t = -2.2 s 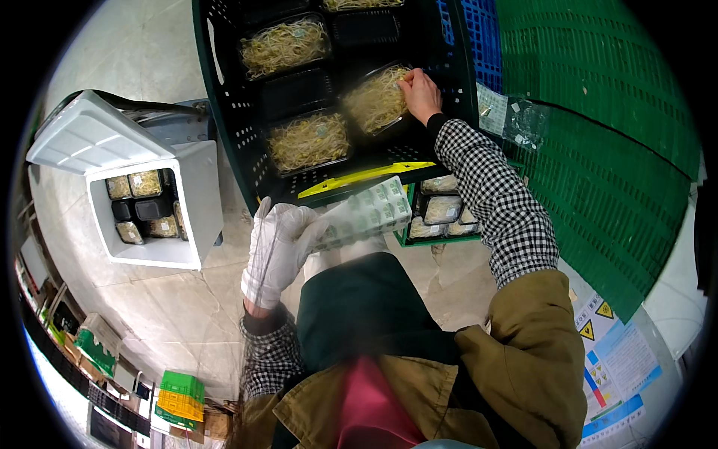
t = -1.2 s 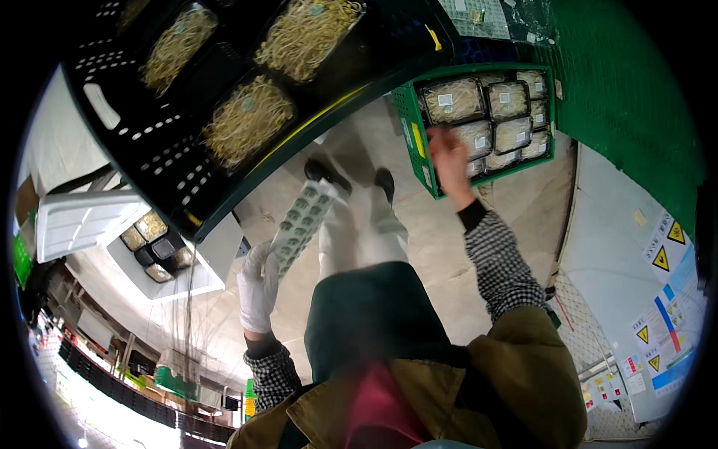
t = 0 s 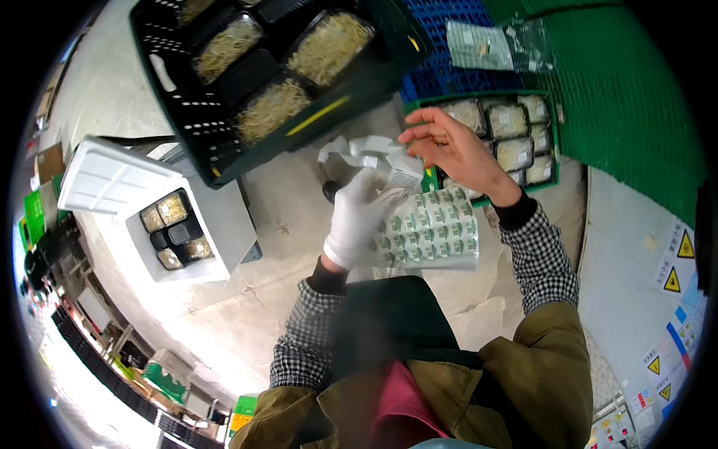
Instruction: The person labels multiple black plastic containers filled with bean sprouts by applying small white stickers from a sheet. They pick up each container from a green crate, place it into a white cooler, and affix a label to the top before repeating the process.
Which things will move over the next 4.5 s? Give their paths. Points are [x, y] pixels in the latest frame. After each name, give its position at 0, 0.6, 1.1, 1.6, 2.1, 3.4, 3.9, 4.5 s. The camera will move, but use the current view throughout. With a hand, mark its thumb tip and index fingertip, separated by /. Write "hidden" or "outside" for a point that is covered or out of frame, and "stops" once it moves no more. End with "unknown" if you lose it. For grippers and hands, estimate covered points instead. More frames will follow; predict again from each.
sticker sheets with backing strip: [426, 230] [269, 214] [220, 172] [228, 142] [227, 147] [208, 140] [218, 139] [210, 136]
left hand: [401, 197]/[390, 185] [215, 177]/[216, 157] [196, 166]/[201, 158] [202, 147]/[205, 142] [198, 150]/[206, 152] [185, 141]/[183, 145] [192, 140]/[192, 141] [186, 137]/[186, 139]
right hand: [412, 160]/[405, 130] [206, 149]/[205, 138] outside outside outside outside outside outside

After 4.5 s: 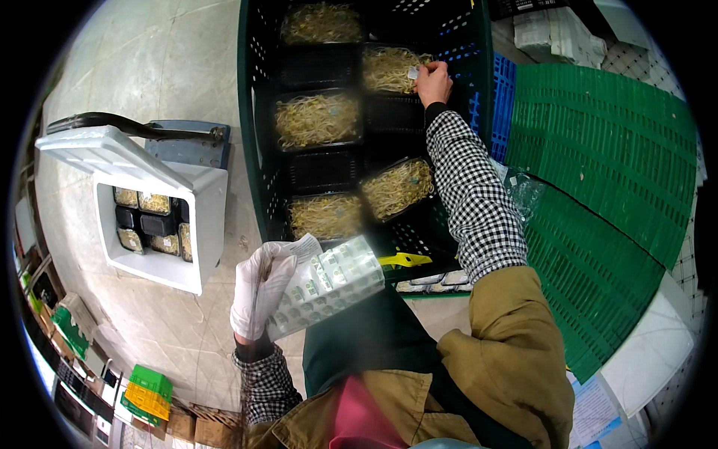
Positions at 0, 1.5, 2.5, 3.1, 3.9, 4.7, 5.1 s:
sticker sheets with backing strip: [328, 285] [317, 270] [299, 259] [328, 283] [329, 287] [317, 336] [322, 322]
left hand: [291, 259]/[291, 260] [285, 234]/[288, 237] [267, 227]/[266, 216] [300, 251]/[301, 240] [302, 256]/[300, 259] [296, 322]/[294, 318] [302, 302]/[297, 302]
right hand: [420, 67]/[427, 69] [346, 34]/[354, 32] [275, 190]/[267, 185] [340, 122]/[348, 118] [321, 227]/[314, 219] [344, 212]/[355, 207] [322, 297]/[319, 289]

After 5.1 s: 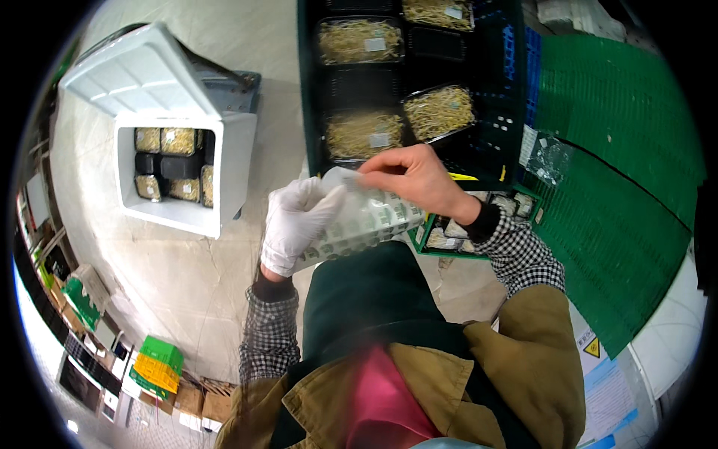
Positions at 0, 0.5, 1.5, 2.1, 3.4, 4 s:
sticker sheets with backing strip: [361, 224] [382, 226] [378, 242] [370, 209] [458, 138] [230, 297]
black bean sprout container: [439, 113] [439, 113] [439, 113] [447, 110] [436, 26] [195, 138]
black bean sprout container: [360, 42] [360, 42] [360, 42] [360, 42] [397, 94] [211, 230]
left hand: [341, 196]/[333, 200] [360, 196]/[356, 194] [369, 228]/[361, 215] [355, 169]/[353, 174] [402, 113]/[408, 121] [200, 268]/[207, 260]
right hand: [366, 185]/[363, 179] [394, 172]/[391, 163] [445, 116]/[448, 111] [474, 84]/[469, 77] [482, 32]/[483, 35] [200, 132]/[204, 132]

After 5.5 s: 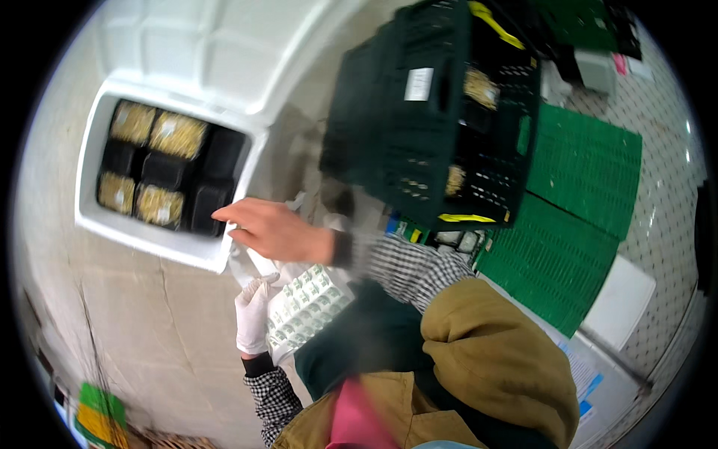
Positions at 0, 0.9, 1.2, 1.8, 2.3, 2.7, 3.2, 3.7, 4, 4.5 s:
sticker sheets with backing strip: [305, 309] [441, 216] [452, 234] [347, 356] [247, 360] [247, 332] [271, 336] [425, 319] [478, 256] [482, 240]
black bean sprout container: [480, 88] [500, 102] [518, 122] [242, 115] [204, 165] [186, 173] hidden hidden hidden hidden
black bean sprout container: hidden [418, 176] [395, 191] [294, 262] [199, 305] [221, 254] [222, 151] [251, 147] stops
black bean sprout container: [454, 180] [454, 180] [454, 180] [454, 180] [454, 180] [454, 180] [454, 180] [454, 180] [430, 187] [490, 149]
left hand: [269, 284]/[276, 278] [407, 167]/[387, 163] [437, 180]/[433, 183] [288, 320]/[283, 325] [210, 341]/[207, 347] [207, 297]/[204, 288] [231, 306]/[230, 292] [405, 268]/[407, 252] [469, 213]/[461, 199] [476, 203]/[466, 195]
right hand: [242, 225]/[230, 210] [514, 120]/[512, 116] [542, 140]/[542, 131] [292, 86]/[292, 71] [220, 180]/[212, 164] [228, 240]/[196, 237] [237, 180]/[234, 174] [467, 169]/[469, 167] [456, 178]/[455, 175] [511, 139]/[506, 134]

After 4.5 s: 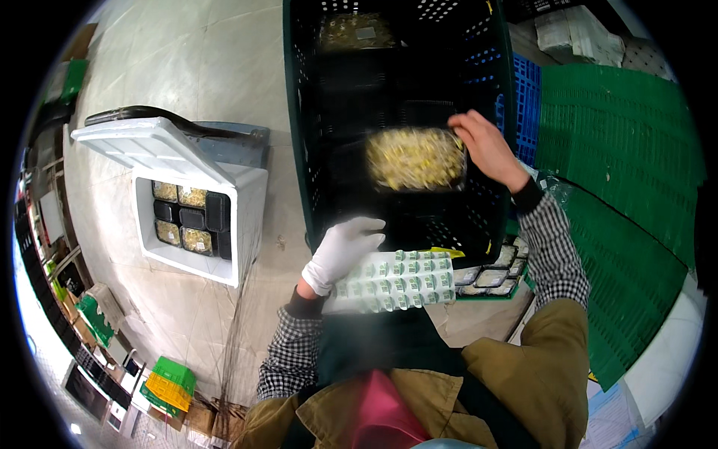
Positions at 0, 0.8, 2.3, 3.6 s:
sticker sheets with backing strip: [393, 282] [312, 279] [347, 279] [336, 273]
black bean sprout container: [415, 159] [345, 124] stops
left hand: [378, 240]/[379, 227] [281, 217]/[286, 196] [320, 237]/[327, 230] [303, 232]/[303, 219]
right hand: [455, 132]/[450, 125] [338, 238]/[313, 212] [378, 124]/[380, 121] [334, 240]/[334, 233]

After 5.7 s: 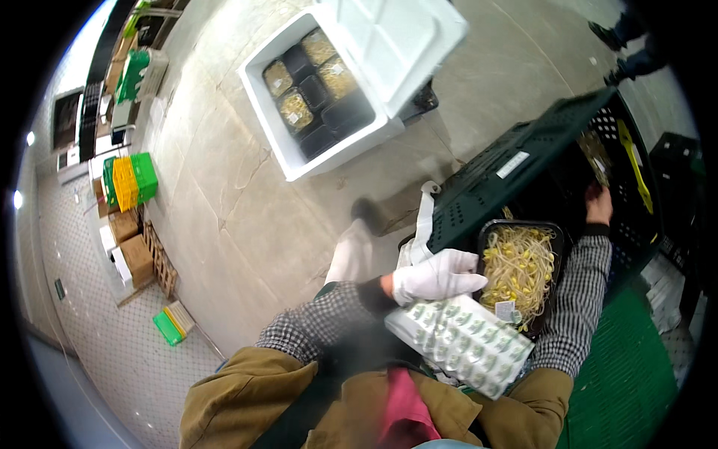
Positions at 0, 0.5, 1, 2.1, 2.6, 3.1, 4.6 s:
sticker sheets with backing strip: [463, 340] [276, 224] [257, 182] [282, 193] [406, 323] [453, 337] [473, 292]
black bean sprout container: [595, 157] [428, 87] [303, 49] stops
black bean sprout container: [518, 275] [280, 163] [265, 150] [283, 69] stops
left hand: [485, 283]/[476, 284] [254, 181]/[263, 175] [244, 166]/[251, 161] [261, 162]/[267, 155] [400, 274]/[412, 266] [462, 302]/[467, 297] [469, 237]/[465, 225]
right hand: [613, 189]/[610, 183] [480, 104]/[484, 94] [310, 60]/[315, 51] [374, 124]/[378, 119] [540, 238]/[567, 211] [564, 230]/[566, 218] [599, 185]/[607, 164]

